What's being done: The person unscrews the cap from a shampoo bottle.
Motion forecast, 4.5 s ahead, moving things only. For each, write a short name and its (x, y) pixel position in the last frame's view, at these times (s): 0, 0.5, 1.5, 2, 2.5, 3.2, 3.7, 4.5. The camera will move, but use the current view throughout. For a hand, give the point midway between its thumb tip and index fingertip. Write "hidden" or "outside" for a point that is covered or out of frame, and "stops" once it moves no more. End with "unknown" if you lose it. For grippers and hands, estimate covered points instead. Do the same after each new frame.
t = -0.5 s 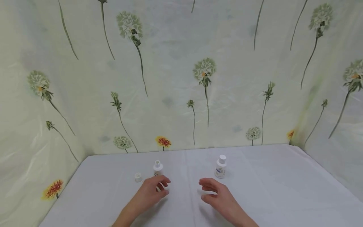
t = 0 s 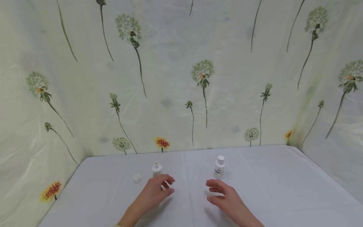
left hand: (182, 184) (192, 181) (204, 172) (211, 170) (213, 167) (220, 161) (228, 158) (228, 160)
right hand: (213, 186) (223, 184) (234, 177) (233, 172) (230, 169) (228, 167) (224, 168) (223, 170)

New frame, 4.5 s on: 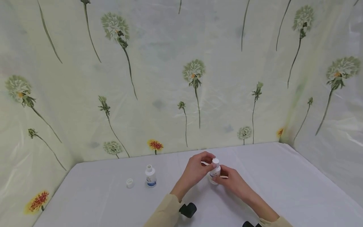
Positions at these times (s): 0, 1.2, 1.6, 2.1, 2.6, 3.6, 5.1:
small white shampoo bottle: (214, 174) (209, 180) (206, 182) (202, 184) (196, 186) (192, 187) (193, 188)
white screw cap: (216, 162) (207, 168) (205, 171) (199, 173) (193, 176) (186, 177) (182, 179)
left hand: (222, 160) (218, 166) (214, 168) (209, 170) (203, 173) (196, 173) (193, 174)
right hand: (217, 171) (211, 178) (208, 178) (204, 179) (198, 183) (195, 182) (194, 183)

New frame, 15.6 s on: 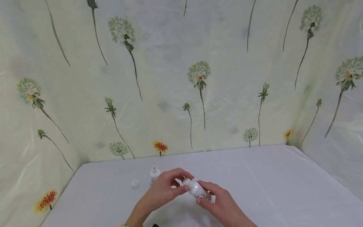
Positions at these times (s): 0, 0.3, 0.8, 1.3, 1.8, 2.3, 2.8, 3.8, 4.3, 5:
small white shampoo bottle: (200, 192) (200, 192) (200, 192) (199, 192) (200, 192) (201, 192) (203, 191) (211, 180) (217, 175) (225, 169)
white screw cap: (187, 183) (187, 183) (187, 183) (186, 183) (186, 183) (185, 182) (183, 179) (189, 179) (195, 178) (202, 179)
left hand: (199, 180) (198, 180) (198, 181) (197, 182) (196, 182) (195, 181) (192, 178) (198, 177) (204, 177) (210, 178)
right hand: (201, 188) (201, 188) (201, 188) (200, 188) (200, 188) (202, 188) (204, 188) (214, 177) (220, 173) (228, 168)

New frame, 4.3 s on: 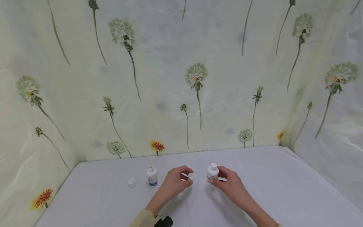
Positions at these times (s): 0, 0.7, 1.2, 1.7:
small white shampoo bottle: (213, 174) (220, 168) stops
white screw cap: (191, 177) (198, 177) (200, 174) (204, 175)
left hand: (200, 176) (206, 177) (207, 173) (211, 174)
right hand: (215, 172) (223, 167) stops

